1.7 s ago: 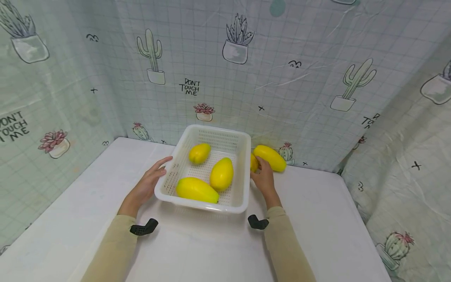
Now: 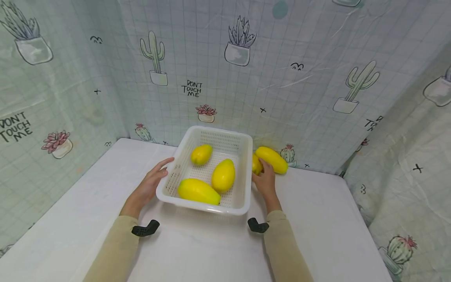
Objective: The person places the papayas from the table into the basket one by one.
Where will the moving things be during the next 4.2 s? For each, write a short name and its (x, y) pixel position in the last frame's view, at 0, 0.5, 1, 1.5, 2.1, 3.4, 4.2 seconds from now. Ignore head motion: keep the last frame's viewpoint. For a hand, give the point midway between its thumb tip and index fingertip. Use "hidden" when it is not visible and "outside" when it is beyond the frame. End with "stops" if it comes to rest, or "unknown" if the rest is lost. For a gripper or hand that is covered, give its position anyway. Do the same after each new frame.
right hand: (253, 164) (254, 165) (256, 164) (258, 166) (258, 167) (263, 163) (264, 160)

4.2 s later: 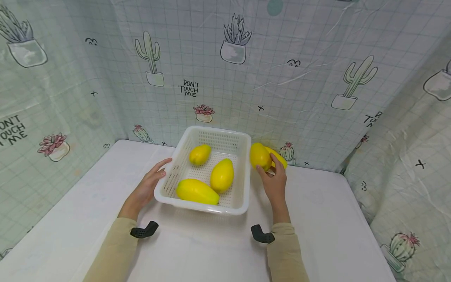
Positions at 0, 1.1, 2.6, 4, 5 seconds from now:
small yellow papaya: (260, 157) (249, 156) (222, 151) stops
right hand: (262, 159) (253, 159) (268, 162) (277, 161) (277, 163)

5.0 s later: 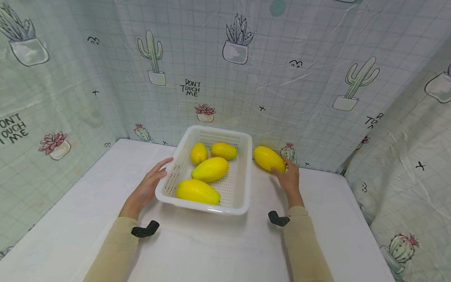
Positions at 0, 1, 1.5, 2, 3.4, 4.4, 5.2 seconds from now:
large yellow papaya: (269, 160) (265, 161) (265, 162) (265, 163) (268, 158) (266, 152) (259, 153)
right hand: (277, 164) (269, 165) (270, 167) (270, 168) (275, 164) (273, 159) (267, 159)

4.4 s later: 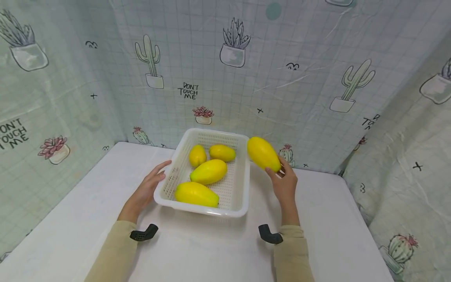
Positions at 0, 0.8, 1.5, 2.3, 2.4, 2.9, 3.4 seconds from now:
large yellow papaya: (264, 154) (257, 155) (254, 157) (244, 160) (244, 160) (239, 163) (224, 176)
right hand: (271, 161) (265, 161) (263, 159) (252, 159) (252, 159) (242, 163) (239, 168)

